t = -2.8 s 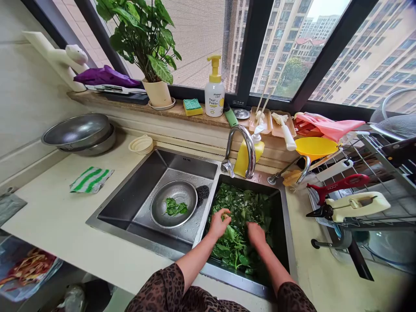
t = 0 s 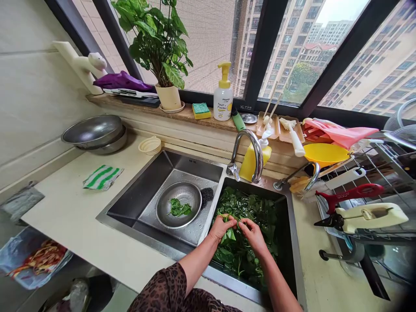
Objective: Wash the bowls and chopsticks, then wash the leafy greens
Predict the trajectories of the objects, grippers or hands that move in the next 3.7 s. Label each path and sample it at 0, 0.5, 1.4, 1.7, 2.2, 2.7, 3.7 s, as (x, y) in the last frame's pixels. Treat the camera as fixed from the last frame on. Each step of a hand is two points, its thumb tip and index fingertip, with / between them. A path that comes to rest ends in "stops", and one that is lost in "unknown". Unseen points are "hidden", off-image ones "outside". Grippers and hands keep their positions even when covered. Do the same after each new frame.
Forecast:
handful of leafy greens: (228, 223) (229, 224) (241, 229) (231, 223) (227, 219) (220, 214) (174, 205)
green leafy sprig: hidden hidden hidden hidden (251, 229) (259, 222) (243, 230)
left hand: (238, 220)/(235, 225) (238, 221)/(234, 224) (245, 242)/(249, 220) (236, 226)/(235, 224) (235, 214)/(236, 217) (228, 206)/(228, 211) (240, 227)/(239, 221)
right hand: (239, 222)/(239, 226) (244, 221)/(242, 223) (239, 230)/(235, 223) (259, 224)/(257, 222) (253, 229)/(254, 233) (263, 221)/(262, 215) (246, 228)/(246, 229)

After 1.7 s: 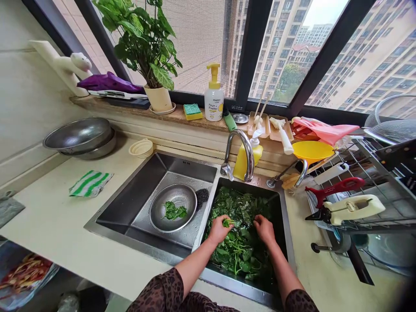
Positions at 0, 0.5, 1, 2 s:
handful of leafy greens: (227, 223) (223, 219) (214, 215) (168, 208)
green leafy sprig: hidden (247, 227) (253, 220) (238, 229)
left hand: (232, 225)/(231, 223) (230, 213)/(231, 216) (223, 205)/(222, 211) (235, 226)/(234, 220)
right hand: (254, 222)/(253, 220) (249, 227)/(249, 231) (257, 219)/(257, 213) (240, 227)/(241, 228)

